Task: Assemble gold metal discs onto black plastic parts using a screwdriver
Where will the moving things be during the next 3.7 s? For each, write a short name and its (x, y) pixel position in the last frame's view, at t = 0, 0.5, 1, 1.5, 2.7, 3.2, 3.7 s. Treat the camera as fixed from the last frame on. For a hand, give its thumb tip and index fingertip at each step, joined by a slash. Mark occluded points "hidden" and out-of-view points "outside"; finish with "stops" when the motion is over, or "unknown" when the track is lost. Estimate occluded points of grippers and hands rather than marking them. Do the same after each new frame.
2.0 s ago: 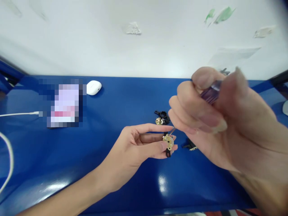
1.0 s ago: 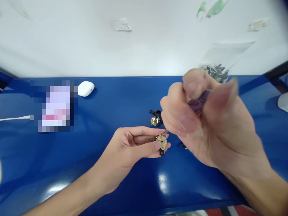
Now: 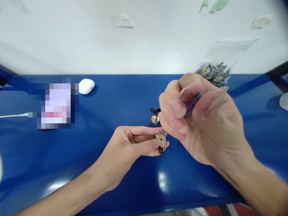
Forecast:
screwdriver with purple and red handle: (187, 112) (180, 114) (176, 118) (175, 112) (181, 110) (179, 108) hidden
black plastic part with gold disc: (160, 140) (160, 140) (157, 137) (155, 135) (153, 129) (150, 124) (150, 126)
left hand: (167, 141)/(167, 129) (167, 139)/(167, 130) (164, 136)/(164, 127) (163, 135)/(162, 124) (161, 130)/(159, 118) (158, 126)/(156, 114) (158, 129)/(157, 116)
right hand: (176, 98)/(187, 105) (194, 81)/(192, 108) (178, 100)/(194, 98) (168, 110)/(186, 91) (164, 107)/(193, 115) (167, 104)/(177, 104) unknown

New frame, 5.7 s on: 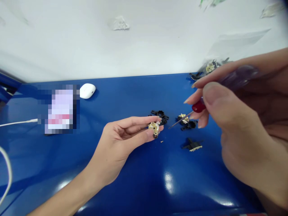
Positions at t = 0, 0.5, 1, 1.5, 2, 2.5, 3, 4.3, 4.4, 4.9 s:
screwdriver with purple and red handle: (198, 107) (175, 121) (180, 120) (199, 104) (200, 106) (212, 102) (199, 118) (199, 112) (199, 112) (193, 115)
black plastic part with gold disc: (154, 129) (151, 126) (152, 127) (159, 136) (159, 133) (158, 135) (159, 134) (148, 131) (147, 131) (142, 129)
tiny metal screw: (162, 142) (162, 142) (163, 146) (163, 139) (163, 137) (168, 134) (164, 143) (155, 135) (154, 134) (151, 131)
left hand: (160, 131)/(159, 119) (155, 127)/(155, 112) (156, 127)/(158, 123) (171, 150)/(168, 140) (168, 142)/(166, 141) (162, 134)/(166, 126) (165, 138)/(166, 125) (156, 126)/(157, 121) (154, 126)/(155, 119) (150, 123)/(150, 114)
right hand: (200, 90)/(203, 91) (175, 110)/(169, 116) (181, 108)/(173, 112) (209, 89)/(203, 93) (209, 90)/(204, 91) (219, 87)/(224, 87) (209, 102)/(210, 106) unknown

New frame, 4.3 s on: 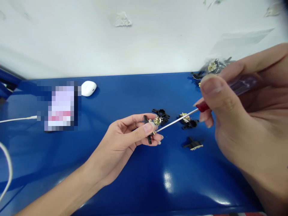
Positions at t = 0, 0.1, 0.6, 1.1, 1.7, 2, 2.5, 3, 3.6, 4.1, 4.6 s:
screwdriver with purple and red handle: (203, 109) (203, 109) (196, 113) (194, 114) (197, 116) (193, 112) (192, 116) (187, 116) (192, 112) (206, 94) (199, 105)
black plastic part with gold disc: (149, 129) (149, 129) (144, 127) (145, 127) (146, 128) (144, 125) (144, 125) (140, 122) (143, 122) (161, 136) (162, 144)
tiny metal screw: (156, 133) (156, 132) (151, 129) (152, 129) (153, 132) (150, 128) (149, 130) (146, 126) (147, 126) hidden hidden
left hand: (158, 123)/(159, 118) (157, 123)/(157, 116) (152, 121)/(152, 112) (153, 121)/(153, 112) (154, 122)/(153, 114) (152, 119)/(151, 112) (152, 119)/(150, 112) (148, 115)/(146, 109) (152, 116)/(149, 107) (169, 143)/(162, 127) (171, 146)/(171, 140)

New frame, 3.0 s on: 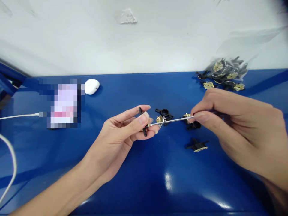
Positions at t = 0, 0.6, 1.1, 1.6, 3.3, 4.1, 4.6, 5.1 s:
screwdriver with purple and red handle: (194, 116) (199, 113) (213, 94) (204, 105) stops
black plastic part with gold disc: (144, 121) (147, 121) (165, 136) (166, 145) stops
left hand: (153, 114)/(151, 108) (157, 115)/(153, 106) (174, 143)/(167, 127) (175, 147)/(176, 141) unknown
right hand: (190, 116)/(192, 123) (191, 118)/(193, 115) (206, 96)/(213, 97) (197, 106)/(200, 108) (197, 149)/(196, 143) (197, 150)/(199, 144) (199, 150)/(198, 145) (199, 151)/(200, 145)

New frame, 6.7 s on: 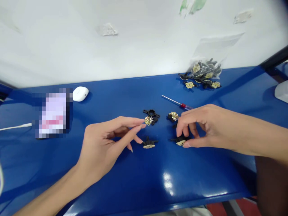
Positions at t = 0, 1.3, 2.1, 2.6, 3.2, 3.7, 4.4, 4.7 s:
left hand: (141, 131)/(145, 128) (151, 148)/(158, 141) (150, 149)/(156, 141) (150, 147)/(157, 141) stops
right hand: (180, 148)/(181, 139) (181, 146)/(181, 139) (182, 146)/(180, 140) (181, 146)/(180, 141) (179, 145)/(179, 141) (178, 143)/(176, 135) (179, 143)/(177, 140) (177, 144)/(178, 142)

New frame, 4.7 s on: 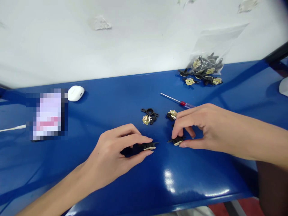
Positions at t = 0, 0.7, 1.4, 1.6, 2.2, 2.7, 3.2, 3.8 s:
left hand: (148, 148)/(155, 142) (148, 149)/(156, 143) (150, 152)/(153, 140) (137, 130)/(142, 128) (126, 116)/(122, 114) (123, 119)/(118, 110) (123, 119)/(122, 105) (123, 114)/(122, 108)
right hand: (176, 145)/(176, 143) (177, 144)/(173, 140) (175, 130)/(172, 124) (177, 114)/(178, 114) (163, 109)/(163, 111) (147, 110)/(147, 112) (150, 109)/(147, 111) (151, 108)/(149, 110)

